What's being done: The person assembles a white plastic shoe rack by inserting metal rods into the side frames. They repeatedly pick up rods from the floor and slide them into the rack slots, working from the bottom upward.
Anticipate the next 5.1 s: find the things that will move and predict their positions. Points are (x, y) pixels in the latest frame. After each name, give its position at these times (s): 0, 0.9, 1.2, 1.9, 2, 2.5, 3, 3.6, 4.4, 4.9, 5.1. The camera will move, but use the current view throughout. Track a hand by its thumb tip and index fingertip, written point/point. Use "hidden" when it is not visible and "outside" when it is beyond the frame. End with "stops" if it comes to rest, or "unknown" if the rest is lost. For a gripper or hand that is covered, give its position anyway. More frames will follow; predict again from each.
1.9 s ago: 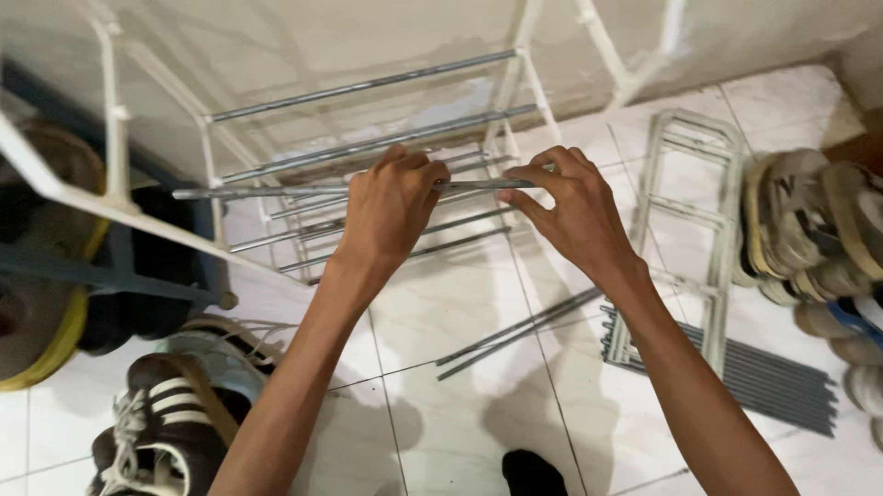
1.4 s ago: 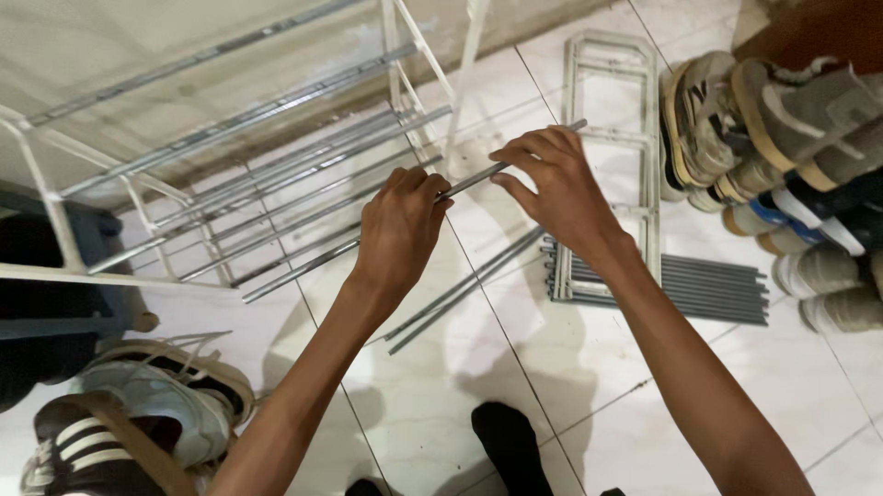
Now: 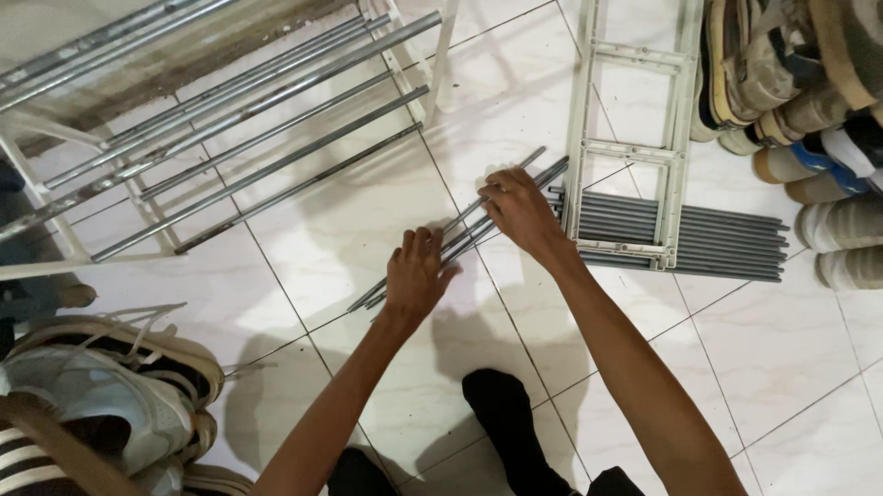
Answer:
gray metal rod: (447, 229) (455, 238) (447, 248) stops
gray metal rod: (214, 128) (214, 128) (214, 128) (214, 128) (214, 128) (206, 137) (210, 147) (215, 143) (223, 145) (208, 159) (194, 154)
left hand: (455, 269)/(436, 234) (448, 259)/(442, 236) (420, 229)/(415, 200) (120, 222)/(91, 200) (63, 242)/(26, 223) outside outside outside outside outside outside
right hand: (485, 205)/(483, 195) (468, 238)/(473, 208) (429, 212)/(433, 189) (212, 209)/(208, 182) (157, 222)/(144, 190) outside outside outside outside outside (30, 266)/(14, 244)

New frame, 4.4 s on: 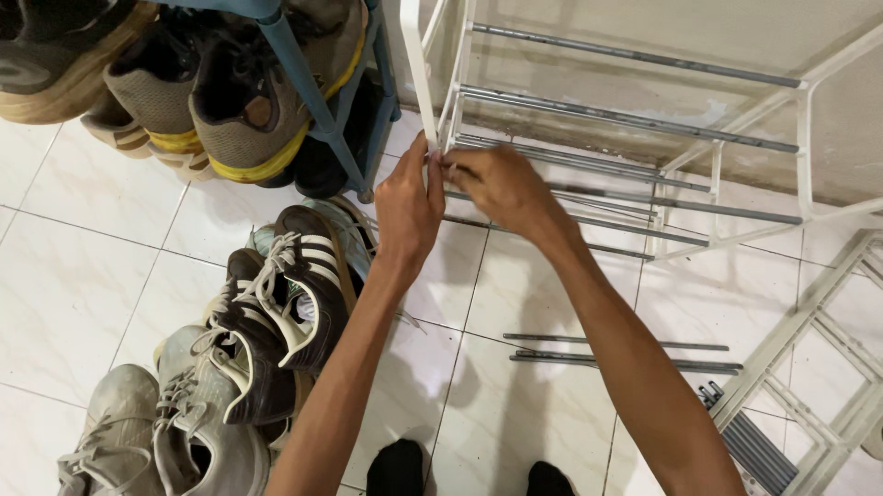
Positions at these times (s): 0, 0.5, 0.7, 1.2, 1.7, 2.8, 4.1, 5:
gray metal rod: (624, 194) (622, 197) (611, 189) (595, 174) (582, 167) (556, 189) (564, 192) (570, 192)
left hand: (435, 157)/(427, 134) (446, 156)/(435, 154) (480, 167)/(476, 163) (589, 173)/(590, 168) (699, 195)/(739, 171) (747, 194)/(759, 192) (752, 198)/(775, 188) (760, 207)/(778, 195)
right hand: (449, 178)/(445, 171) (449, 188)/(458, 177) (476, 185)/(483, 172) (599, 185)/(614, 159) (773, 198)/(810, 197) (753, 211)/(782, 195) (751, 213)/(775, 199) (766, 213)/(784, 206)

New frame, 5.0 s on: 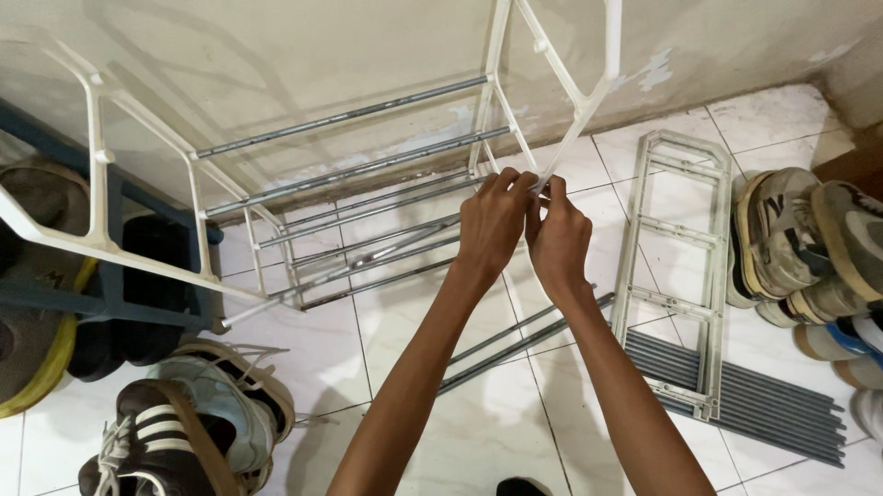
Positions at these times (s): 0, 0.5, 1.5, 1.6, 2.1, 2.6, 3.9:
gray metal rod: (379, 254) (378, 256) (378, 257) (381, 256) (383, 253) (385, 265) (497, 321)
left hand: (525, 198)/(530, 184) (529, 191)/(528, 188) (528, 191)/(524, 187) (527, 196)/(526, 188) (525, 197)/(525, 191) (525, 196)/(525, 192) (524, 309)/(527, 302)
right hand: (535, 199)/(544, 188) (534, 192)/(543, 189) (533, 195)/(542, 187) (534, 199)/(543, 185) (534, 199)/(542, 188) (532, 201)/(541, 191) (601, 263)/(589, 274)

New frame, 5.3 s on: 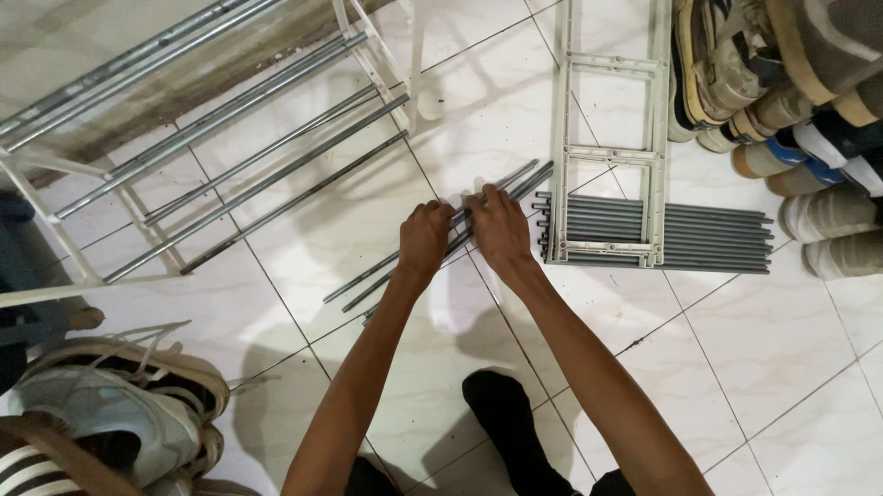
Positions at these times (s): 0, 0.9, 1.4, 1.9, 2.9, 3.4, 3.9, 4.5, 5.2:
gray metal rod: (159, 63) (159, 63) (159, 63) (159, 63) (159, 63) (159, 63) (162, 155) (197, 159) (182, 174)
left hand: (446, 221)/(449, 215) (452, 242)/(448, 221) (451, 235)/(443, 217) (364, 195)/(367, 187) (168, 266)/(170, 269) (155, 273)/(157, 276) outside (15, 347)/outside outside
right hand: (480, 219)/(471, 202) (477, 229)/(465, 198) (478, 224)/(466, 199) (378, 183)/(392, 183) (217, 242)/(217, 237) (208, 298)/(220, 271) outside outside outside

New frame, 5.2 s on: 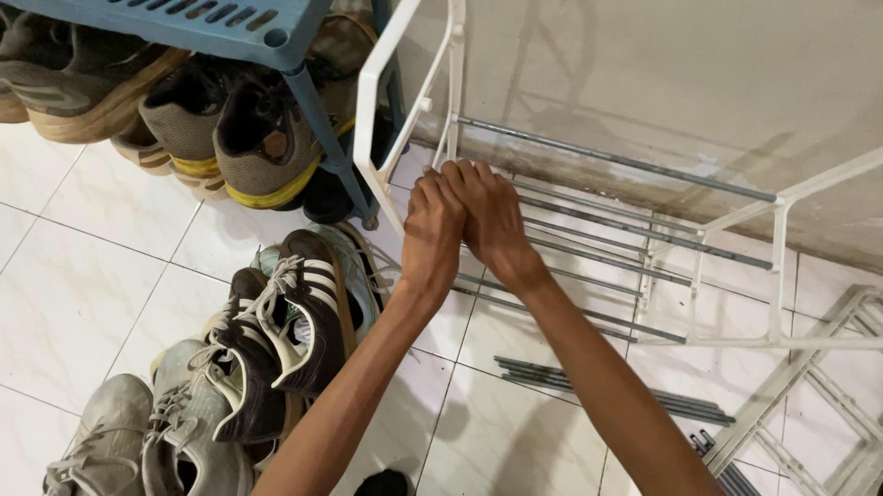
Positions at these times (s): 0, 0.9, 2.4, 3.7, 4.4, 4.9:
right hand: (441, 189)/(445, 179) (448, 188)/(455, 183) (441, 185)/(445, 183) (449, 192)/(452, 187) (454, 190)/(452, 184) (458, 197)/(457, 187)

